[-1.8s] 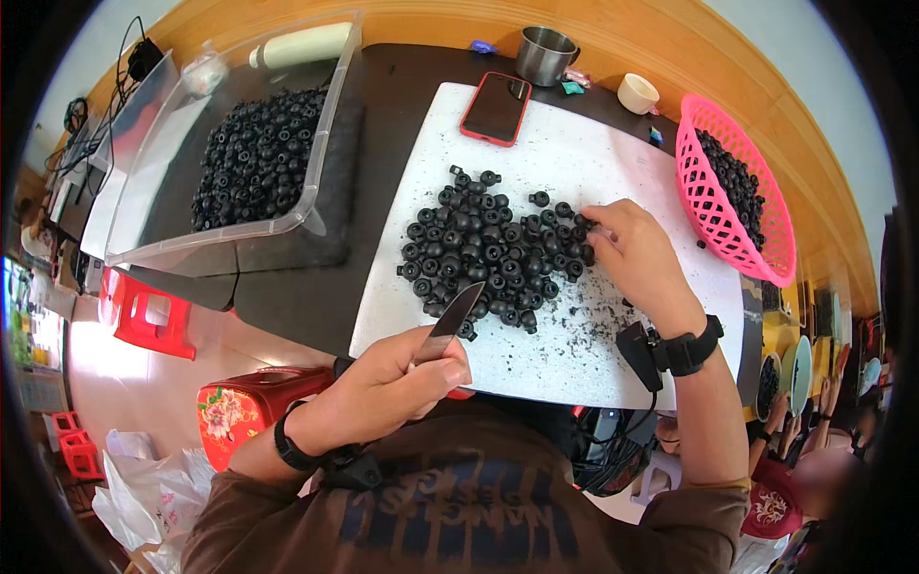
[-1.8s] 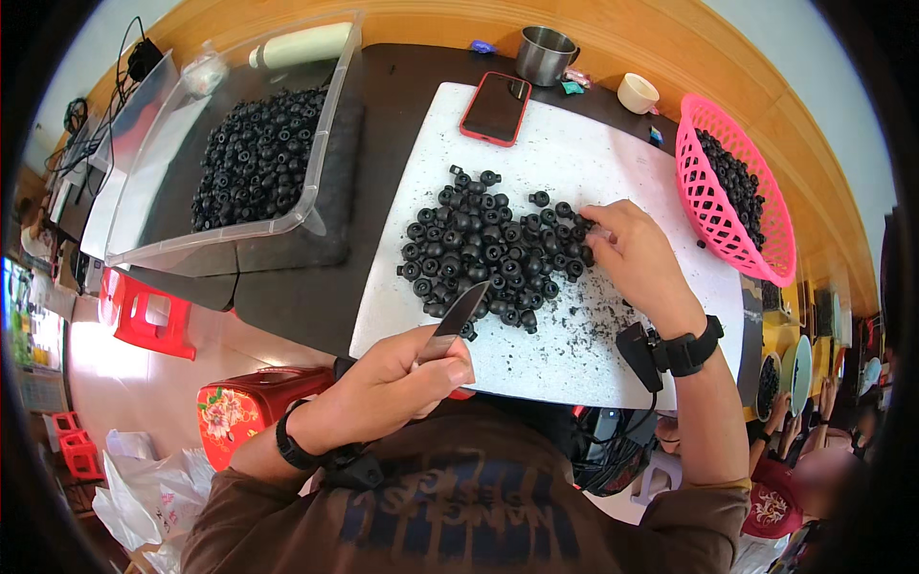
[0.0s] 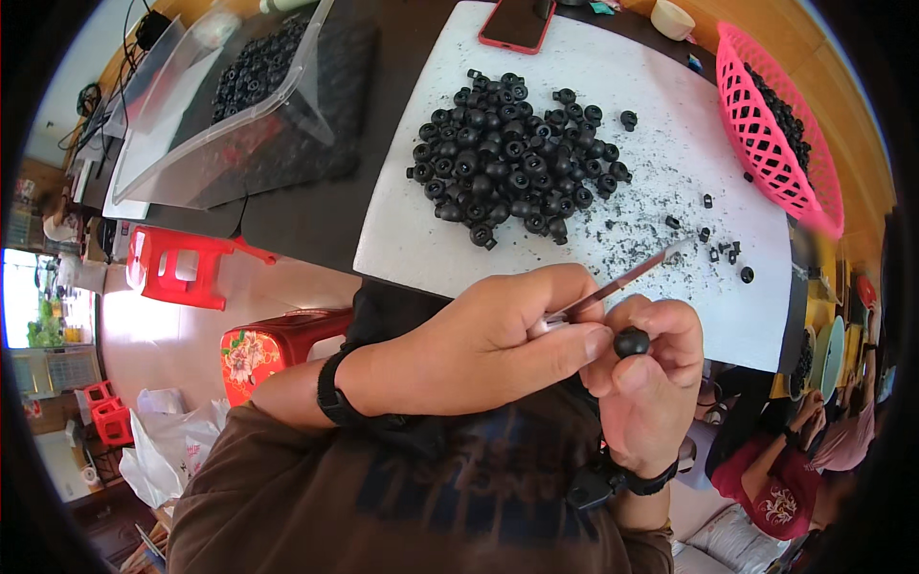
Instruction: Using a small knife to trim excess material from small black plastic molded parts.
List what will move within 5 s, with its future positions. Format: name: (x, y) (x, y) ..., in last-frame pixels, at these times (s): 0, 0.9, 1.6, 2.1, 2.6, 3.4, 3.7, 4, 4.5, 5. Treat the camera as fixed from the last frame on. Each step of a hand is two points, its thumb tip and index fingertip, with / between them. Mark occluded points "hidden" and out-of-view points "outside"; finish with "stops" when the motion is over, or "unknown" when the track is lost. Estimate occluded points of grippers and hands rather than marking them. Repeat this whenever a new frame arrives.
small knife: (603, 293) (606, 374) (610, 394) (622, 318) (535, 275) (492, 263) (590, 291) (611, 339) (632, 391) (638, 396)
small black plastic part: (630, 342) (613, 354) (615, 375) (647, 396) (858, 159) hidden hidden hidden hidden hidden
small black plastic part: (629, 119) (629, 119) (629, 119) (629, 119) (629, 119) (639, 118) (620, 306) (630, 333) (641, 371) (641, 376)
left hand: (602, 346)/(596, 340) (553, 368)/(549, 344) (546, 374)/(554, 344) (598, 376)/(579, 368) (537, 322)/(522, 330) (494, 303)/(486, 306) (578, 346)/(566, 315) (584, 364)/(570, 342) (588, 387)/(583, 368) (592, 391)/(579, 365)
right hand: (619, 373)/(642, 314) (586, 378)/(633, 351) (555, 419)/(595, 397) (588, 413)/(662, 386) (848, 153)/(853, 148) (629, 131)/(634, 120) (628, 335)/(650, 284) (597, 380)/(629, 323) (638, 402)/(642, 358) (623, 406)/(656, 368)

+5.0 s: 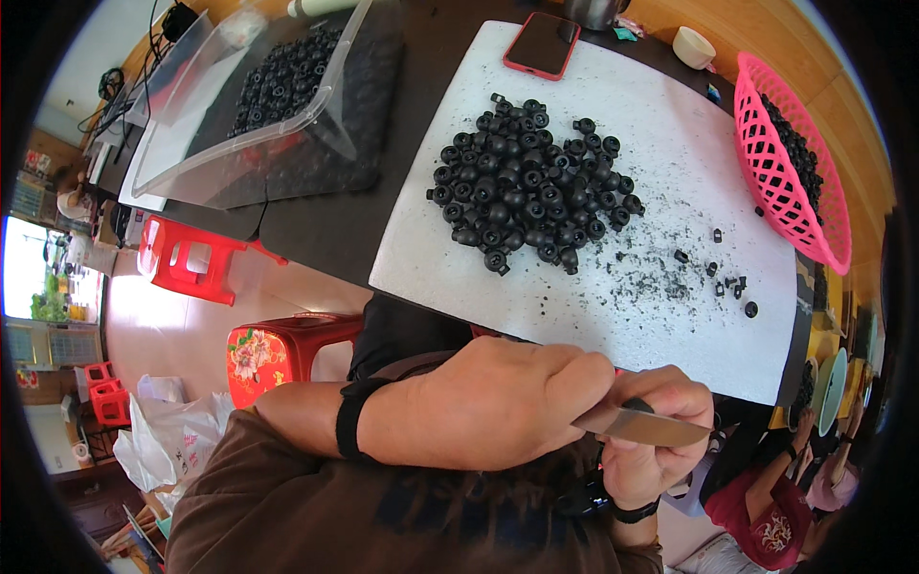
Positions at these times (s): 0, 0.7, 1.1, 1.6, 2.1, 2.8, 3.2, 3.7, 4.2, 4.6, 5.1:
small knife: (635, 425) (662, 385) (553, 319) (519, 307) (532, 297) (631, 319) (641, 404) (637, 407) (614, 341) (514, 298) (512, 313)
small black plastic part: (638, 408) (644, 417) (857, 198) hidden hidden hidden hidden hidden hidden hidden hidden
small black plastic part: (633, 205) (633, 205) (633, 205) (636, 206) (650, 229) (634, 383) (645, 386) (639, 388) (678, 418) (829, 192) hidden
left hand: (591, 418)/(581, 392) (627, 427)/(611, 418) (544, 355)/(531, 364) (510, 344)/(502, 352) (526, 340)/(516, 341) (614, 368)/(600, 369) (593, 400)/(591, 379) (588, 399)/(586, 379) (571, 359)/(566, 351) (503, 331)/(495, 329) (502, 340)/(492, 335)
right hand: (619, 434)/(653, 400) (616, 438)/(657, 411) (852, 201)/(855, 189) (644, 225)/(645, 198) (657, 246)/(657, 228) (608, 410)/(641, 375) (617, 414)/(653, 382) (599, 414)/(650, 382) (645, 429)/(676, 417) (846, 193)/(859, 190) (621, 240)/(618, 214)

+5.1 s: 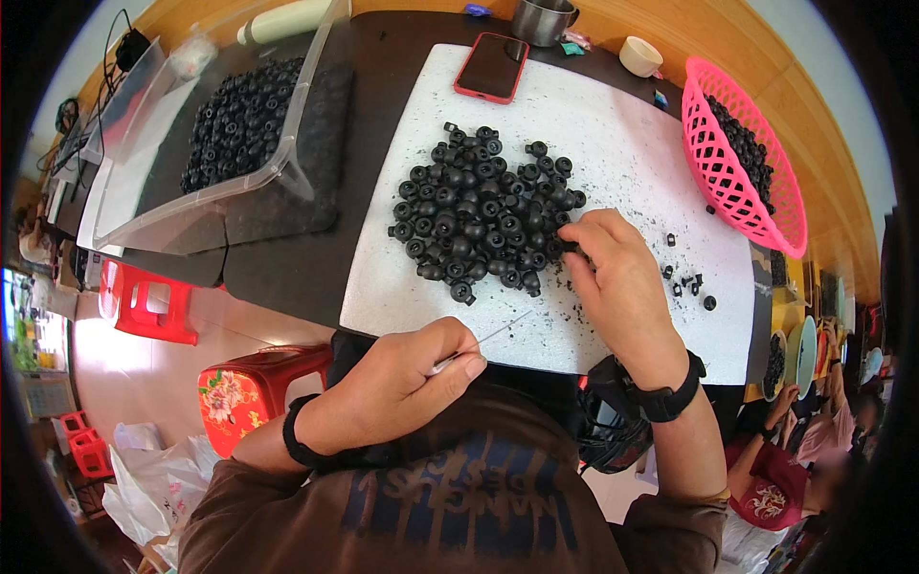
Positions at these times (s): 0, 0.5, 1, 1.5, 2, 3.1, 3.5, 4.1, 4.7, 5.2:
small knife: (482, 340) (529, 305) (589, 401) (592, 421) (597, 427) (502, 337) (499, 338) (533, 347) (564, 365) (594, 405)
small black plastic part: (569, 244) (594, 310) (590, 378) (584, 398) (607, 406) (821, 215) hidden hidden hidden hidden
small black plastic part: (553, 251) (553, 251) (553, 251) (553, 251) (553, 251) (553, 251) (553, 251) (564, 352) (594, 389) (622, 388)
left hand: (477, 367)/(466, 362) (524, 356)/(521, 344) (569, 393)/(587, 362) (565, 410)/(596, 380) (549, 423)/(549, 405) (489, 366)/(482, 361) (480, 367)/(477, 366) (517, 377)/(519, 344) (558, 387)/(555, 375) (561, 406)/(555, 390)
right hand: (578, 257)/(574, 233) (595, 333)/(598, 297) (595, 406)/(605, 356) (579, 422)/(590, 385) (597, 424)/(616, 395) (814, 218)/(818, 208) (592, 285)/(592, 251) (570, 365)/(563, 337) (579, 407)/(599, 363) (603, 416)/(623, 371)

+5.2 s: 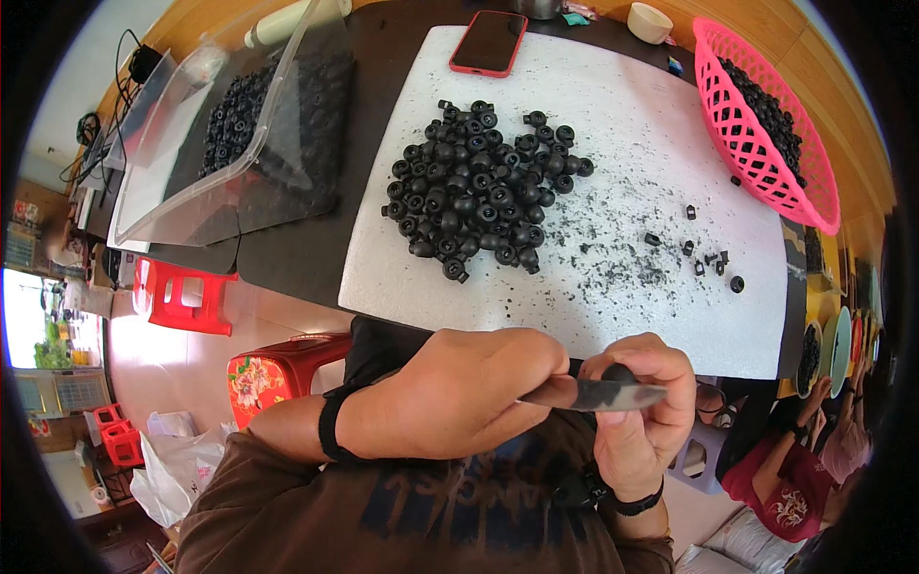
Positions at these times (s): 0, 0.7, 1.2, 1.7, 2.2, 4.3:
small knife: (592, 395) (604, 403) (605, 406) (601, 420) (530, 337) (607, 426)
small black plastic part: (619, 377) (609, 382) (606, 387) (603, 401) (840, 300) hidden
small black plastic part: (528, 260) (528, 260) (528, 260) (528, 260) (528, 260) (606, 409)
left hand: (555, 394)/(546, 376) (562, 399)/(552, 383) (564, 404)/(555, 384) (557, 409)/(550, 385) (517, 356)/(505, 349) (553, 414)/(548, 389)
right hand: (598, 408)/(622, 357) (579, 411)/(612, 371) (584, 421)/(623, 373) (574, 431)/(618, 391) (839, 318)/(843, 295) (581, 432)/(622, 393)

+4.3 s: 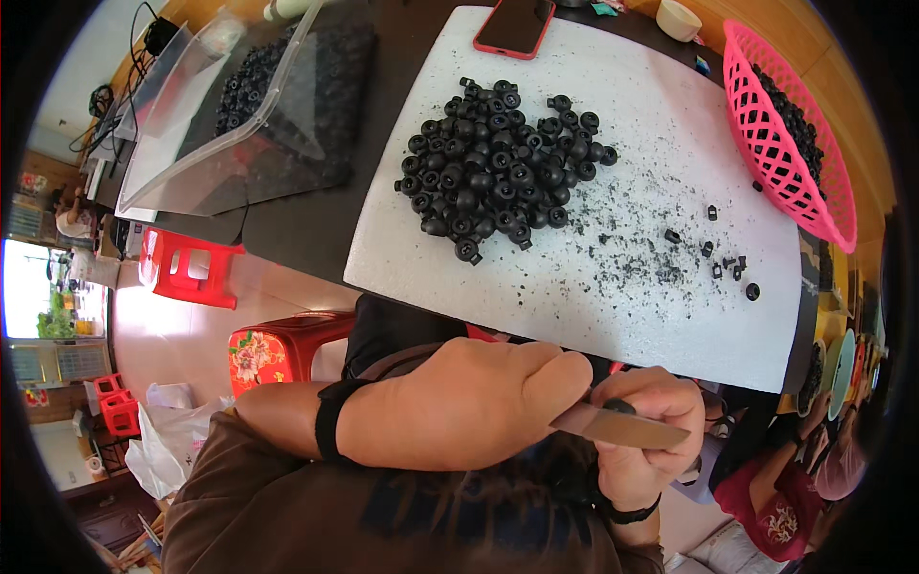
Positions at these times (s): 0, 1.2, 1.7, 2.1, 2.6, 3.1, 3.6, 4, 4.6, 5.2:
small knife: (615, 426) (514, 334) (529, 313) (575, 308) (599, 372) (598, 370) (602, 402) (616, 407) (555, 329) (517, 328)
small black plastic part: (607, 155) (607, 155) (616, 246) (586, 345) (597, 362) (600, 379) (615, 384) (626, 395) (865, 234) hidden
left hand: (559, 409)/(558, 383) (494, 354)/(488, 344) (500, 343)/(491, 335) (544, 359)/(541, 338) (556, 399)/(558, 373) (549, 398)/(552, 375) (561, 397)/(555, 376) (561, 401)/(554, 374) (525, 348)/(517, 334) (496, 349)/(489, 335)
right hand: (590, 431)/(635, 394) (630, 176)/(629, 145) (622, 267)/(625, 222) (591, 369)/(597, 313) (593, 394)/(612, 344) (580, 401)/(604, 364) (594, 422)/(625, 375) (613, 422)/(634, 392) (863, 255)/(861, 238) (659, 194)/(647, 172)

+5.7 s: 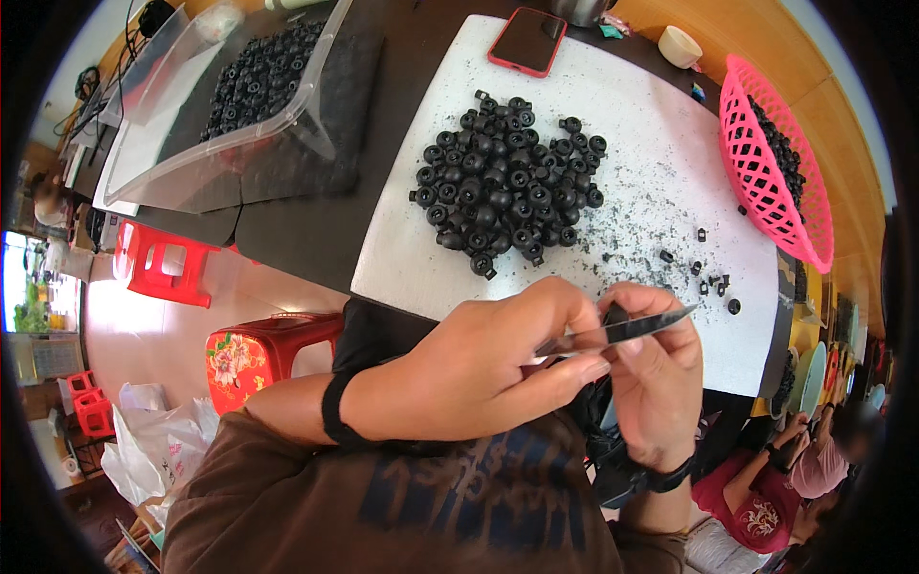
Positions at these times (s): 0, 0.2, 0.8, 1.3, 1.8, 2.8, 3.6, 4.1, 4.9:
small knife: (615, 333) (598, 343) (589, 382) (600, 417) (601, 371) (518, 367) (478, 311) (535, 349) (610, 396)
small black plastic part: (615, 316) (601, 351) (608, 376) (613, 396) (607, 469) hidden hidden hidden hidden
small black plastic part: (593, 197) (593, 197) (593, 197) (593, 197) (593, 197) (597, 196) (561, 368) (593, 396) (645, 381)
left hand: (585, 367)/(578, 333) (580, 368)/(583, 332) (551, 381)/(561, 361) (556, 410)/(556, 386) (552, 397)/(552, 371) (489, 379)/(493, 365) (519, 342)/(518, 325) (550, 364)/(559, 349) (572, 394)/(571, 387)
right hand: (624, 338)/(624, 298) (603, 368)/(603, 328) (598, 401)/(616, 367) (592, 424)/(624, 389) (560, 518)/(580, 486) (606, 215)/(606, 188) (552, 392)/(556, 350) (570, 430)/(583, 367) (618, 409)/(651, 373)

